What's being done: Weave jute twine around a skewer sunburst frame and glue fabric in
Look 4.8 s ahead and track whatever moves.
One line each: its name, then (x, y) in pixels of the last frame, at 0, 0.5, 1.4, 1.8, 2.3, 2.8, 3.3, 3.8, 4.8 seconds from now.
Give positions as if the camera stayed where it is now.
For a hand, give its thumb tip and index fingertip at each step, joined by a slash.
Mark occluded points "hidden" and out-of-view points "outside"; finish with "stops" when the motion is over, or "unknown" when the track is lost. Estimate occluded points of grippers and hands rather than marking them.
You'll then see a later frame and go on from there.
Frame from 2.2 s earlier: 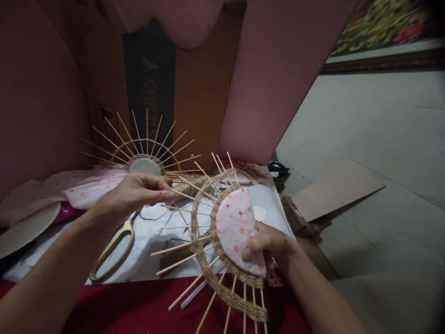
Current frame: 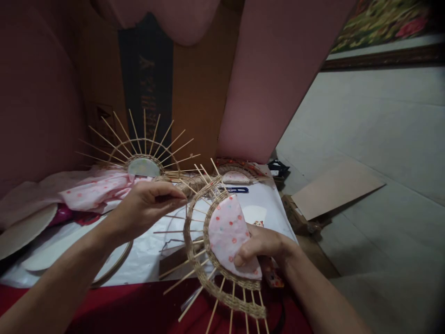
skewer sunburst frame with pink dotted fabric: (215, 243) (218, 252) (212, 259) (211, 262) (214, 252) (213, 252) (209, 263) (208, 269) (208, 270)
jute twine strand: (188, 201) (183, 204) (173, 210) (171, 211) (180, 208) (185, 205) (174, 209) (166, 207) (178, 205)
left hand: (187, 204)/(189, 205) (182, 198)/(180, 196) (176, 200)/(158, 202) (174, 199)/(156, 205) (178, 198)/(171, 205) (183, 205)/(184, 207) (175, 192)/(170, 195) (168, 187)/(159, 194) (188, 196)/(171, 203)
right hand: (239, 267)/(236, 254) (251, 275)/(235, 260) (251, 291)/(238, 271) (249, 295)/(241, 276) (243, 277)/(234, 257) (242, 276)/(235, 257) (248, 299)/(233, 276) (254, 308)/(237, 283) (256, 310)/(237, 284)

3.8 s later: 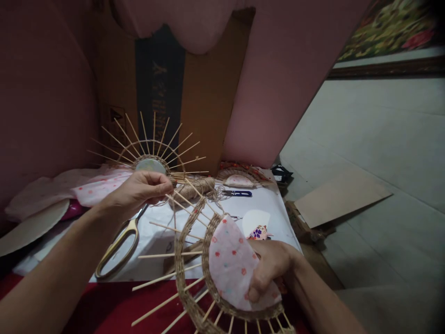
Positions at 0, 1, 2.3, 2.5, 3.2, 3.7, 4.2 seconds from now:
skewer sunburst frame with pink dotted fabric: (212, 269) (212, 271) (211, 265) (207, 273) (208, 275) (212, 257) (225, 224)
jute twine strand: (174, 206) (184, 205) (191, 208) (193, 205) (191, 198) (194, 193) (198, 199)
left hand: (176, 187)/(167, 194) (194, 196)/(178, 203) (193, 206)/(193, 210) (196, 202)/(192, 208) (197, 190)/(190, 190) (202, 188)/(195, 197) (201, 199)/(202, 198)
right hand: (258, 310)/(240, 285) (260, 313)/(240, 286) (246, 296)/(233, 275) (247, 308)/(231, 287) (261, 327)/(234, 299) (248, 293)/(228, 272) (238, 237)/(228, 226)

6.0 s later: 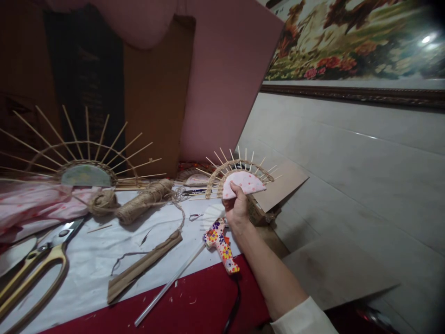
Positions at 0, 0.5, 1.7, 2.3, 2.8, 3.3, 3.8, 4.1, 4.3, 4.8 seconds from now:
skewer sunburst frame with pink dotted fabric: (241, 176) (232, 177) (247, 175) (235, 180) (223, 187) (224, 191) stops
jute twine strand: hidden (139, 205) hidden (111, 233) (151, 243) (151, 243) hidden hidden hidden hidden
right hand: (230, 184)/(233, 186) (223, 187)/(227, 189) (235, 182)/(237, 189) (219, 193)/(223, 199) (203, 207)/(207, 204) (201, 214)/(203, 209) stops

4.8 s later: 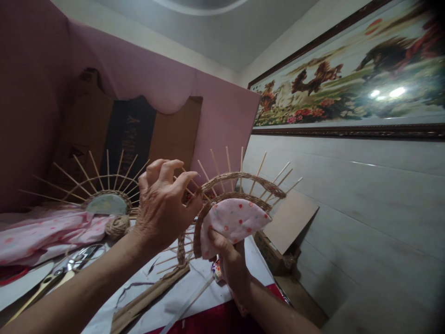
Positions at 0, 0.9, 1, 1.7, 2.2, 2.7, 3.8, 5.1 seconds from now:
skewer sunburst frame with pink dotted fabric: (229, 206) (228, 205) (228, 205) (227, 204) (226, 205) (225, 206) (224, 205) (211, 212)
left hand: (199, 191)/(197, 177) (197, 189)/(197, 183) (197, 189)/(197, 183) (193, 184)/(193, 169) (199, 193)/(198, 167) (197, 194)/(198, 170) (197, 194)/(194, 171) (163, 163)/(184, 180)
right hand: (212, 233)/(211, 225) (211, 233)/(210, 224) (210, 233)/(211, 222) (211, 232)/(213, 228) (211, 232)/(211, 228) (210, 233)/(210, 229) (210, 234)/(209, 226) (212, 213)/(206, 192)

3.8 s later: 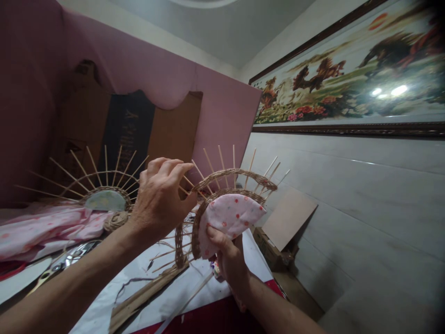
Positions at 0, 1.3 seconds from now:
skewer sunburst frame with pink dotted fabric: (224, 201) (210, 209)
left hand: (196, 190)/(194, 167) (162, 159)/(183, 175)
right hand: (209, 231)/(208, 223) (211, 210)/(206, 188)

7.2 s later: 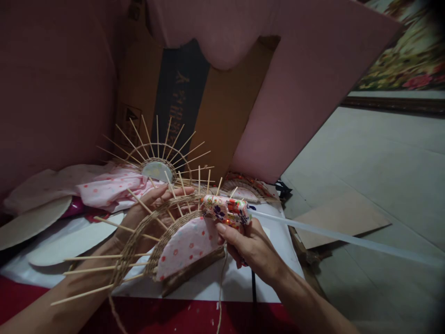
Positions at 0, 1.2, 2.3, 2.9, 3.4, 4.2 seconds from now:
skewer sunburst frame with pink dotted fabric: hidden (178, 229) (178, 229) (178, 239) (178, 242) (175, 245)
floral hot glue gun: (229, 212) (253, 210) hidden hidden (269, 245) (269, 245)
right hand: (219, 223)/(221, 244) (239, 220)/(233, 238) (239, 227)/(236, 221) (210, 208)/(210, 201) (211, 207)/(209, 204) (210, 207)/(209, 206)

